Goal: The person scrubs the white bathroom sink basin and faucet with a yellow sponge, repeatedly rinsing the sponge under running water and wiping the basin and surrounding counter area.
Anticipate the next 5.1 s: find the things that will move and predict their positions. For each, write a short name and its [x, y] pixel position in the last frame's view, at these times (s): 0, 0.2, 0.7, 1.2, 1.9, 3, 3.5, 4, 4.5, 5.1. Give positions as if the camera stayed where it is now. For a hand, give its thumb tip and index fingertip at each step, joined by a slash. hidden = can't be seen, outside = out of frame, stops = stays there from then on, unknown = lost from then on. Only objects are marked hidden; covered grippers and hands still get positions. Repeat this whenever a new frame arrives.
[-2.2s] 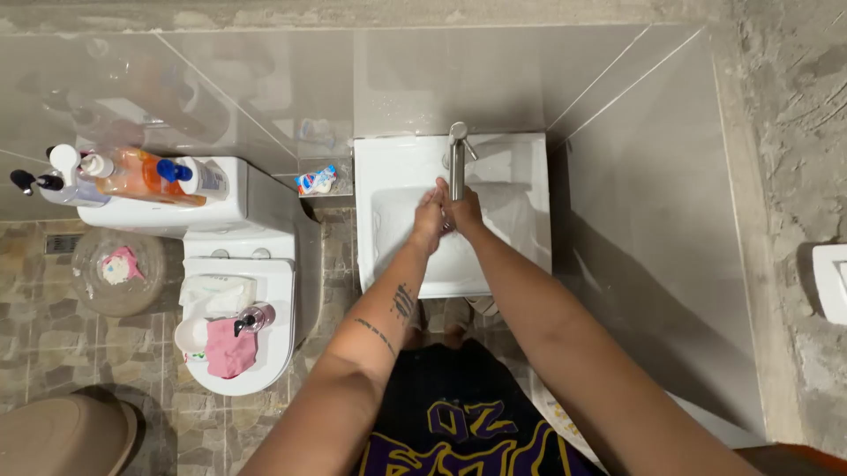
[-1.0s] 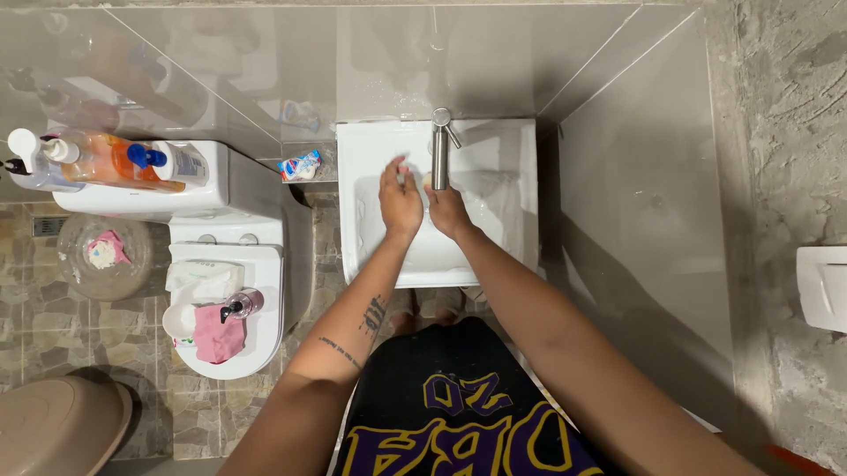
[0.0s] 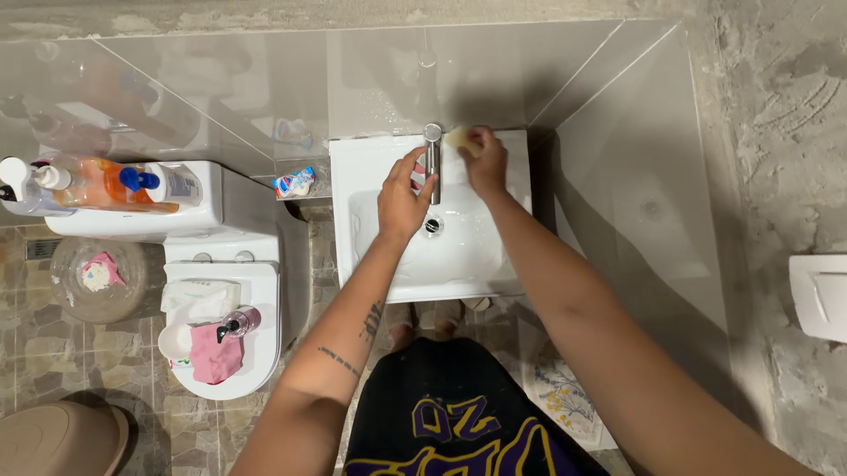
yellow sponge: [461, 139] [419, 133] [482, 130] [442, 129] [508, 138] [521, 195] [470, 143] [445, 182] [392, 196] [364, 163]
left hand: [435, 180]/[426, 148] [433, 175]/[423, 143] [432, 174]/[424, 148] [435, 175]/[428, 154] [439, 175]/[432, 155] [439, 178]/[434, 158] [436, 177]/[429, 156] [428, 182]/[422, 163] [395, 198]/[376, 186] [386, 138]/[392, 126]
right hand: [460, 146]/[469, 134] [438, 141]/[433, 134] [489, 128]/[491, 126] [443, 145]/[437, 136] [522, 142]/[512, 131] [525, 194]/[529, 191] [471, 142]/[469, 136] [451, 186]/[448, 183] [426, 214]/[425, 208] [437, 235]/[439, 228]

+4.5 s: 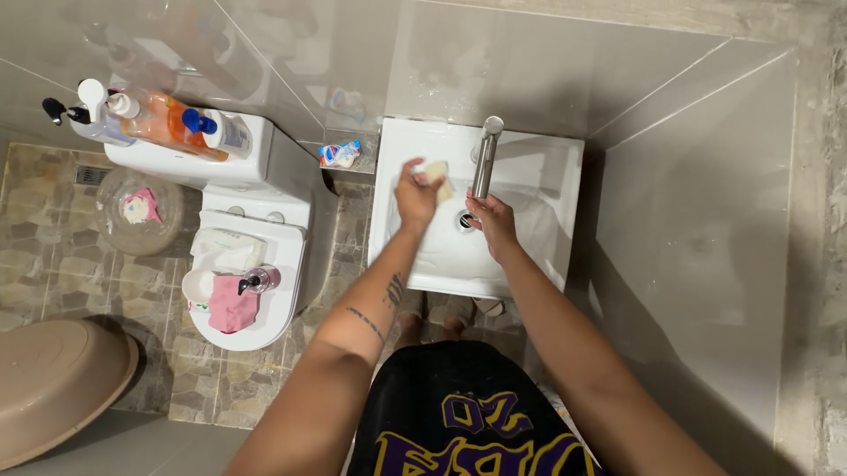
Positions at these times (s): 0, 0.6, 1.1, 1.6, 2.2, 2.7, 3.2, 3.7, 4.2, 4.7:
yellow sponge: [438, 178] [417, 140] [399, 108] [370, 109] [406, 134] [440, 157] [392, 142] [412, 109] [394, 139] [367, 174]
left hand: [440, 181]/[423, 165] [442, 119]/[451, 107] [393, 114]/[392, 104] [367, 116]/[364, 112] [466, 136]/[467, 127] [425, 162]/[423, 149] [372, 174]/[371, 159] [372, 182]/[371, 168] [368, 192]/[371, 180] [336, 179]/[371, 184]
right hand: [469, 202]/[468, 197] [475, 226]/[478, 219] [474, 228]/[475, 221] [475, 229]/[476, 223] [476, 220]/[478, 213] [438, 168]/[443, 157] [413, 158]/[397, 150] [422, 125]/[412, 116] [409, 152]/[396, 145] [389, 189]/[371, 184]

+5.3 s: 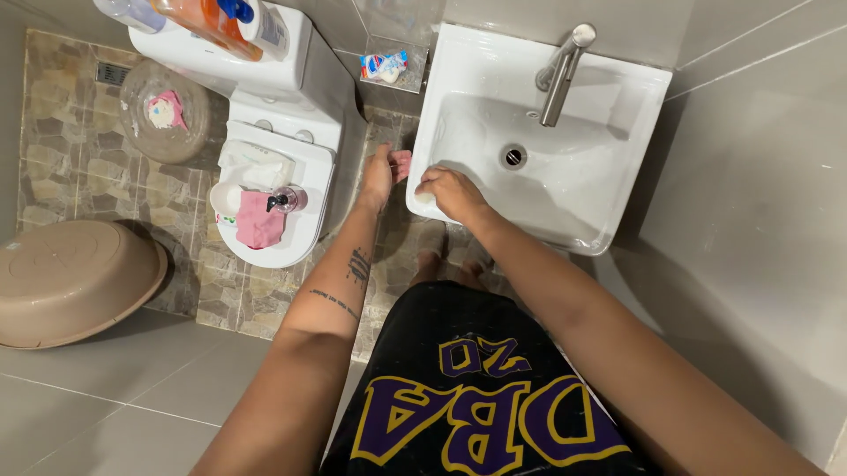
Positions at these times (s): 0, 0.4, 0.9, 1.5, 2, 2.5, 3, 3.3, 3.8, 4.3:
yellow sponge: [425, 196] [411, 199] [480, 233] [582, 161] [595, 187] [607, 213] [517, 221] [524, 167] [527, 151] hidden
chrome faucet handle: [582, 38] [582, 38] [582, 38] [582, 38] [582, 38] [582, 38] [582, 38] [582, 38] [568, 54] [562, 57]
left hand: [385, 142]/[409, 155] [388, 141]/[410, 153] [410, 165]/[414, 168] [415, 167]/[418, 167] [418, 169]/[421, 168] [419, 174]/[422, 165] [421, 176]/[423, 168] [507, 120]/[506, 115] [578, 89]/[574, 99] [550, 70]/[549, 88]
right hand: [443, 194]/[419, 193] [429, 192]/[407, 192] [495, 233]/[479, 235] [595, 167]/[583, 154] [587, 205]/[584, 207] [614, 223]/[617, 209] [519, 232]/[525, 226] [529, 167]/[522, 156] [536, 130]/[527, 132] [518, 113]/[513, 121]

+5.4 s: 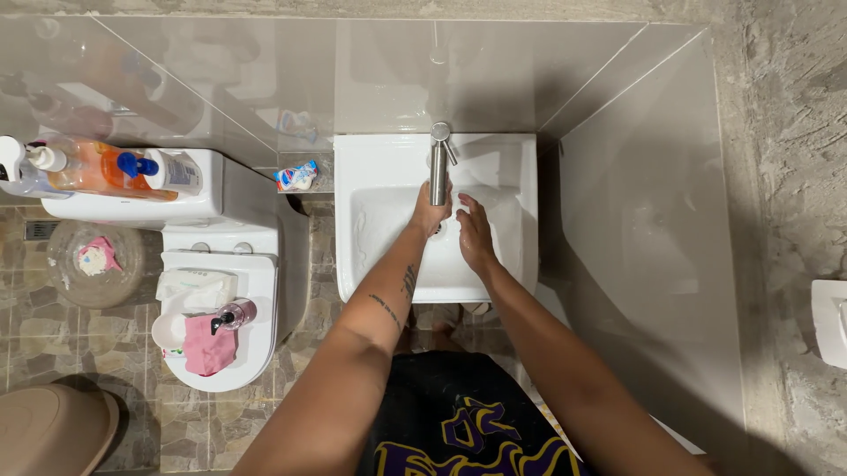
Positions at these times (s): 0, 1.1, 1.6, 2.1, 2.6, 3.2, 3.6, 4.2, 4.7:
yellow sponge: hidden hidden [481, 187] [503, 140] [510, 133] [516, 143] [479, 180] [462, 213] [519, 160]
left hand: [452, 187]/[451, 194] [410, 194]/[421, 197] [466, 156]/[440, 135] [400, 183]/[388, 172] [394, 213]/[383, 200] [401, 219]/[389, 203] stops
right hand: [461, 214]/[460, 197] [426, 191]/[429, 199] [484, 193]/[483, 166] [509, 148]/[512, 144] [518, 144]/[516, 128] [523, 152]/[522, 133] [489, 183]/[483, 174] [457, 215]/[470, 234] [524, 165]/[530, 149]

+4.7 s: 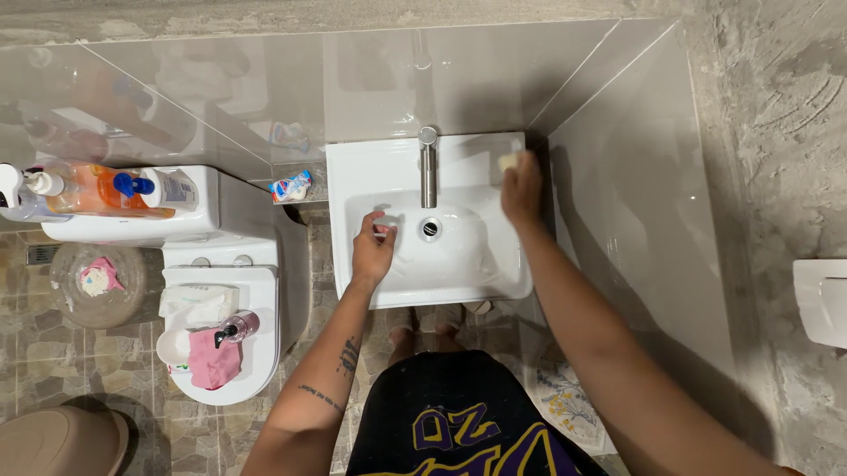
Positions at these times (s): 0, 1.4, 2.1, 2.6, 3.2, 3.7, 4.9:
yellow sponge: [507, 163] [395, 213] [340, 144] [368, 139] [401, 133] [305, 144] [317, 146]
left hand: [395, 231]/[385, 215] [402, 219]/[389, 202] [351, 143]/[345, 146] [406, 161]/[418, 145] [388, 144]/[394, 130] [297, 155]/[296, 145] [324, 154]/[319, 143]
right hand: [512, 167]/[517, 152] [404, 227]/[403, 217] [440, 231]/[447, 226] [444, 236]/[450, 229] [443, 241]/[448, 233] [442, 248]/[447, 240] [447, 254]/[451, 248]

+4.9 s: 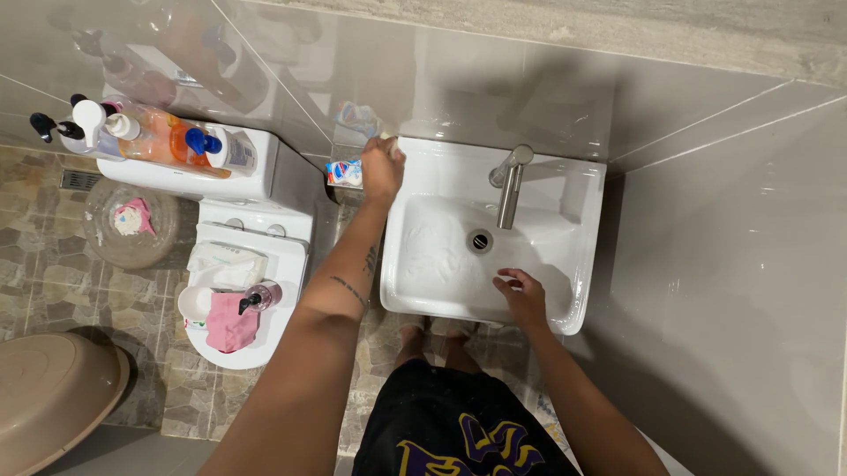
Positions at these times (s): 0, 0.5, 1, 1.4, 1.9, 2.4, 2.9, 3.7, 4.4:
yellow sponge: [390, 141] [445, 152] [459, 177] [470, 197] [492, 157] [492, 199] [537, 177] [522, 155] hidden
left hand: [396, 151]/[393, 138] [439, 169]/[444, 153] [477, 174]/[496, 162] [459, 200]/[475, 185] [494, 171]/[491, 156] [490, 210]/[487, 202] [488, 191]/[487, 174] [524, 183]/[524, 145] [522, 178]/[522, 141]
right hand: [495, 281]/[499, 275] [495, 280]/[499, 274] [497, 281]/[501, 275] [497, 278]/[502, 272] [502, 277]/[507, 271] [520, 241]/[522, 233] [536, 184]/[544, 180] [531, 173]/[531, 153] [502, 209]/[501, 197]

